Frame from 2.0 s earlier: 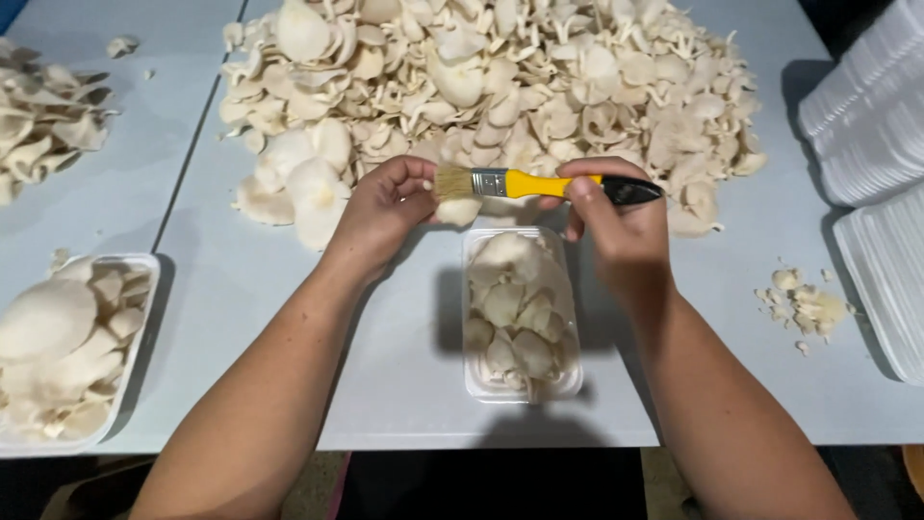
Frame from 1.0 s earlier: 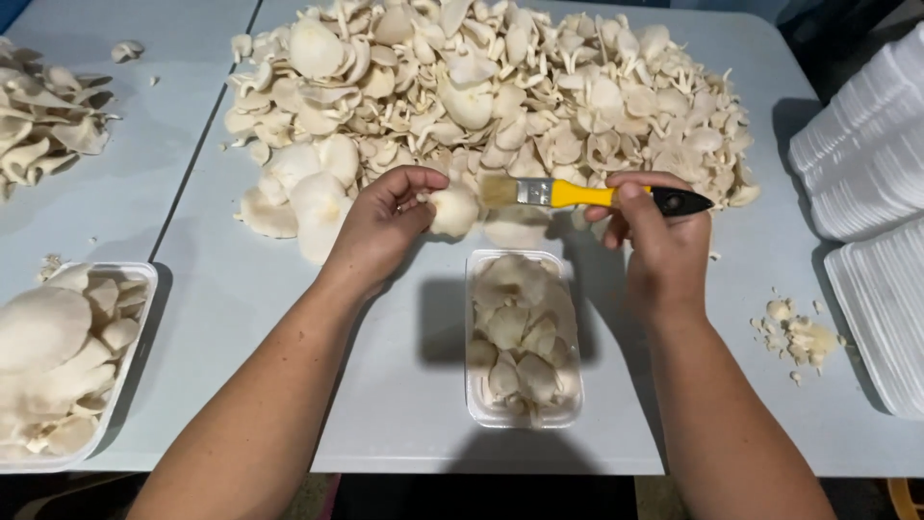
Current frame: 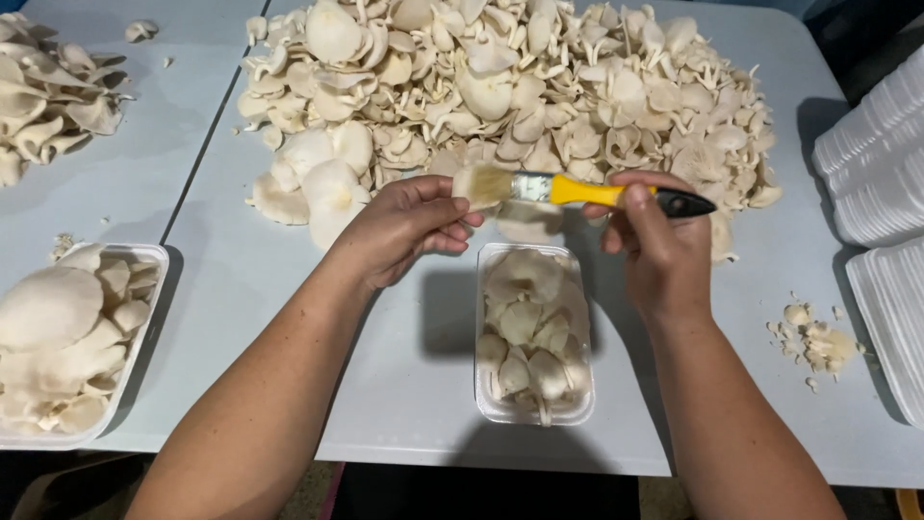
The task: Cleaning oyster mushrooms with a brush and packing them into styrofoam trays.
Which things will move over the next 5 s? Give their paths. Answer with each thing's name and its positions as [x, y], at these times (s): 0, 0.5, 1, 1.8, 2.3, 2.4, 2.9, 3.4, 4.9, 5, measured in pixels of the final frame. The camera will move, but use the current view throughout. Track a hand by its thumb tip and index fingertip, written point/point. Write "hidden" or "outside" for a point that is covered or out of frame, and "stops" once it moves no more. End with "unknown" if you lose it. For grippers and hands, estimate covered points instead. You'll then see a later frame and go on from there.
yellow and black paintbrush: [589, 194] [636, 172] [634, 177] [631, 180] [631, 176] [635, 177] [641, 170] [623, 173] [700, 199] [674, 194]
cream oyster mushroom: [469, 188] [534, 278] [548, 340] [559, 335] [541, 323] stops
left hand: [465, 208]/[476, 199] [523, 291]/[541, 262] [533, 373]/[535, 369] [508, 348]/[535, 371] outside unknown
right hand: [639, 188]/[622, 182] [678, 166]/[663, 162] [672, 168]/[655, 166] [666, 170]/[654, 169] [663, 168]/[659, 168] [662, 165]/[660, 166] [673, 165]/[663, 164] [650, 169]/[639, 165] [687, 179]/[682, 176] [656, 197]/[661, 167]

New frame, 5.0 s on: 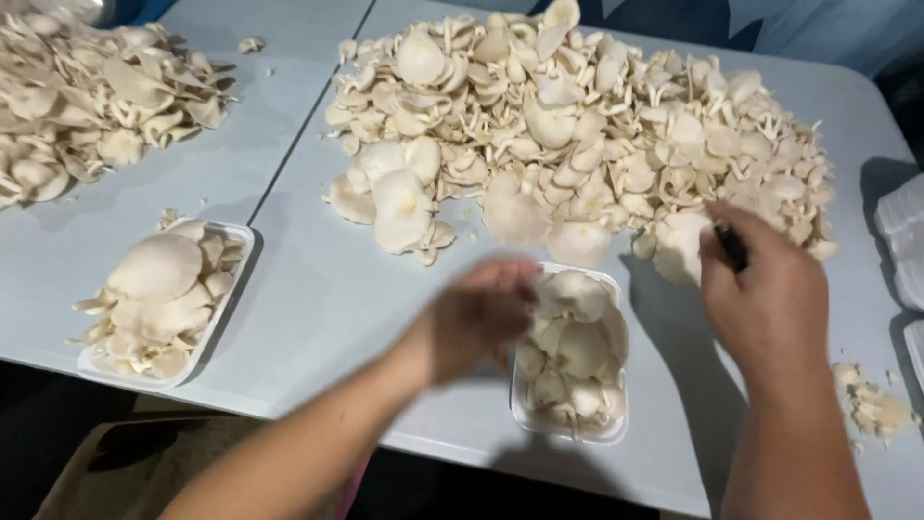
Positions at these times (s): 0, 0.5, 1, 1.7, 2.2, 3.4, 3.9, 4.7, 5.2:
yellow and black paintbrush: [728, 240] [614, 243] [649, 234] [709, 219] [652, 233] [714, 209] [707, 229] [698, 232] [684, 230]
small round oyster mushroom: [490, 251] [446, 230] [346, 184] [522, 209] [518, 203] [549, 246] hidden hidden hidden
left hand: [527, 320]/[537, 280] [497, 355]/[487, 322] [362, 158]/[277, 199] [525, 234]/[525, 194] [511, 215]/[521, 188] [537, 274]/[550, 237] [615, 411]/[618, 404] [627, 414]/[606, 429] [472, 165]/[497, 176]
right hand: [709, 240]/[716, 213] [622, 267]/[632, 282] unknown

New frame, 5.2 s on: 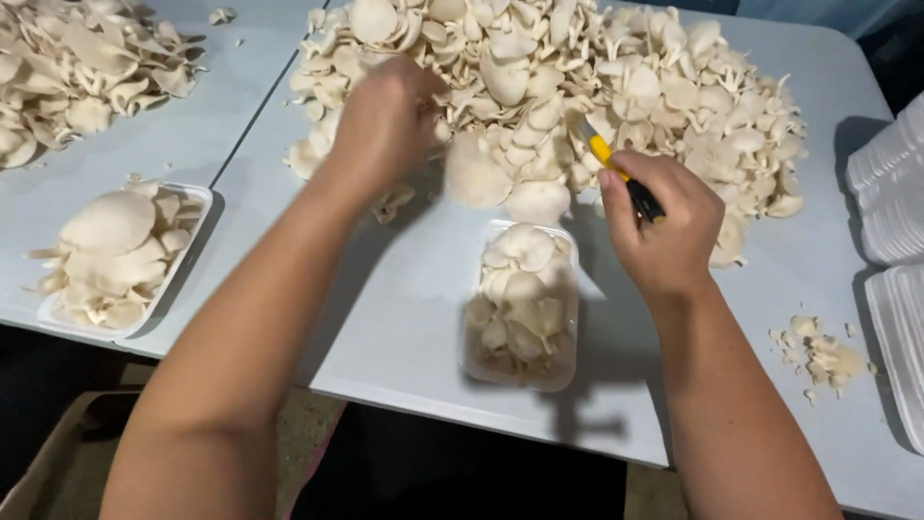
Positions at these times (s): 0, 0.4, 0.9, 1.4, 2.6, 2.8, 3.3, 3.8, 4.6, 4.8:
yellow and black paintbrush: [615, 166] [610, 171] [590, 164] [568, 171] [641, 162] [643, 160] [631, 161] [624, 163] [596, 169] [571, 179]
left hand: [412, 111]/[438, 122] [422, 135]/[417, 140] [470, 161]/[476, 143] [467, 162]/[470, 141] [566, 248]/[577, 242] [568, 248]/[570, 242] [418, 107]/[417, 112] [441, 120]/[438, 122] [464, 165]/[475, 144] [470, 170]/[481, 142]
right hand: [609, 168]/[611, 163] [605, 173]/[606, 168] [615, 164]/[604, 156] [594, 171]/[582, 164] [645, 156]/[641, 147] [643, 154]/[642, 147] [642, 153]/[638, 148] [635, 153]/[630, 147] [616, 170]/[604, 163] [603, 175]/[593, 168]

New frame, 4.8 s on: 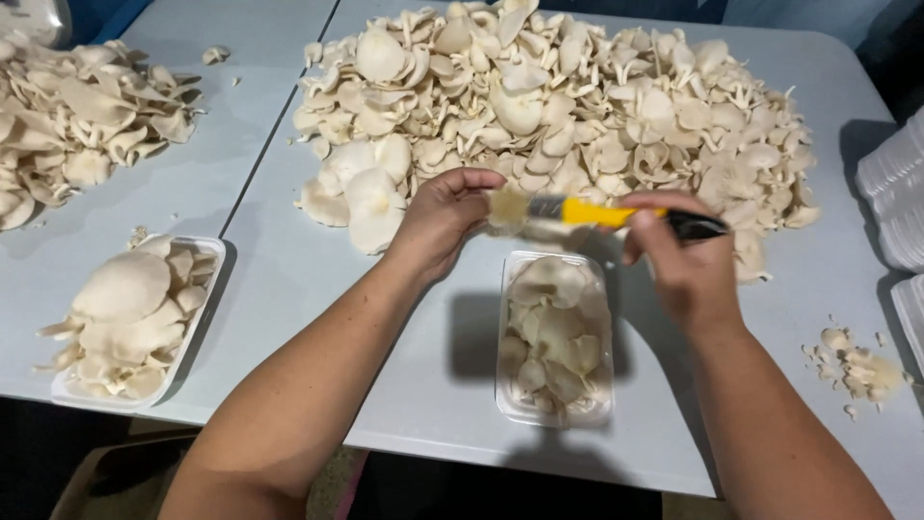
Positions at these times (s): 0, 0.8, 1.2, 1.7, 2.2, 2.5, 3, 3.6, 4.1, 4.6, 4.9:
yellow and black paintbrush: [606, 215] [598, 222] [643, 206] [686, 185] [698, 184] [698, 185] [695, 183] [688, 188] [685, 190] [654, 191] [600, 215]
small pale oyster mushroom: [502, 208] [499, 200] [504, 205] [598, 248] [603, 268] hidden hidden hidden hidden hidden hidden
white fan-shaped oyster mushroom: [520, 75] [520, 75] [520, 75] [520, 75] [520, 75] [520, 75] [520, 75] [520, 75] [522, 71] [473, 141] [494, 194]
left hand: [495, 208]/[504, 178] [500, 219]/[503, 179] [497, 212]/[504, 182] [588, 246]/[610, 247] [601, 260]/[612, 270] [600, 266]/[601, 278] [649, 266]/[594, 285] [504, 127]/[515, 116] [518, 63]/[524, 63] [476, 165]/[483, 134] [492, 239]/[510, 199]
right hand: [640, 211]/[628, 203] [627, 223]/[614, 213] [668, 199]/[655, 197] [706, 178]/[695, 174] [712, 177]/[704, 170] [709, 177]/[702, 172] [713, 173]/[705, 171] [709, 179]/[700, 174] [696, 190]/[690, 181] [701, 186]/[679, 181] [643, 206]/[623, 203]

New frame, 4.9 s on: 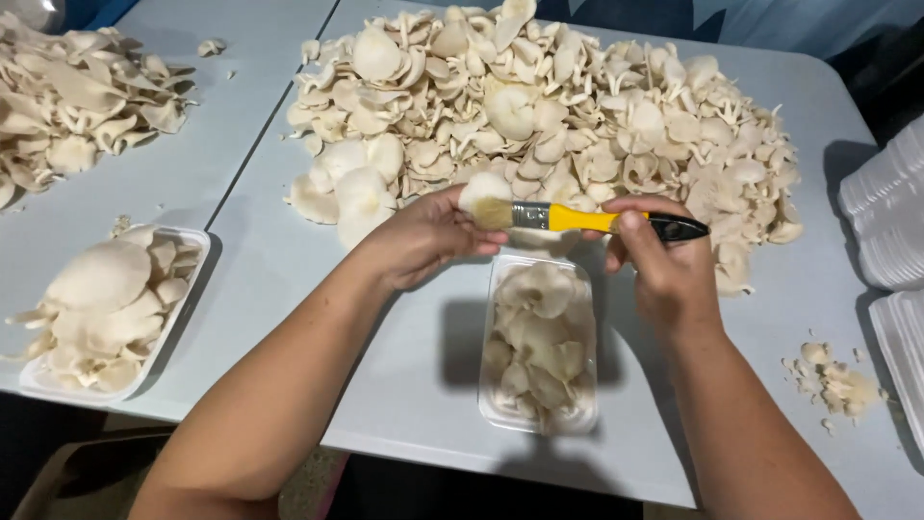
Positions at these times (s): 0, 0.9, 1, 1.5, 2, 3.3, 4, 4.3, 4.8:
yellow and black paintbrush: [589, 221] [576, 233] [577, 232] [616, 209] [583, 235] [611, 219] [579, 247] [565, 253] [619, 224]
white fan-shaped oyster mushroom: [485, 196] [463, 209] [468, 205] [470, 211] [471, 211] [471, 207] [466, 192] [458, 187] [465, 193]
left hand: [481, 241]/[501, 201] [467, 217]/[469, 178] [462, 230]/[474, 173] [464, 239]/[485, 191] [468, 218]/[473, 183] [468, 228]/[484, 195] [461, 214]/[472, 189] [457, 208]/[464, 185] [468, 227]/[460, 184]
right hand: [631, 213]/[612, 210] [601, 231]/[591, 222] [600, 234]/[591, 223] [637, 211]/[624, 204] [606, 234]/[597, 223] [634, 220]/[622, 211] [601, 242]/[592, 234] [583, 249]/[572, 239] [644, 223]/[629, 216]

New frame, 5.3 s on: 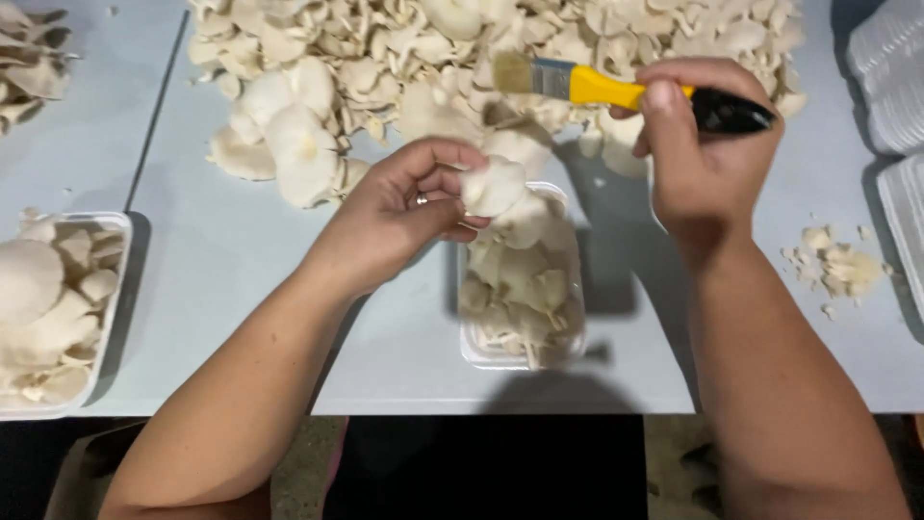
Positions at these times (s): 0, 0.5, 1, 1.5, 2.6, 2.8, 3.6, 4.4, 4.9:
yellow and black paintbrush: [632, 95] [643, 83] [650, 86] [631, 94] [538, 135] [535, 144] [543, 140] stops
white fan-shaped oyster mushroom: [494, 188] [539, 295] stops
left hand: [462, 206]/[485, 167] [549, 331]/[565, 310] [545, 354]/[554, 329] [390, 110]/[400, 82] [439, 146]/[451, 119] [430, 150]/[443, 125] [431, 150]/[438, 127] stops
right hand: [657, 86]/[643, 82] [669, 70]/[653, 68] [668, 74]/[659, 68] [637, 85]/[634, 78] [566, 141]/[555, 121] [555, 155]/[546, 135] [558, 150]/[551, 135] [571, 153]/[565, 135] [562, 154]/[553, 134]

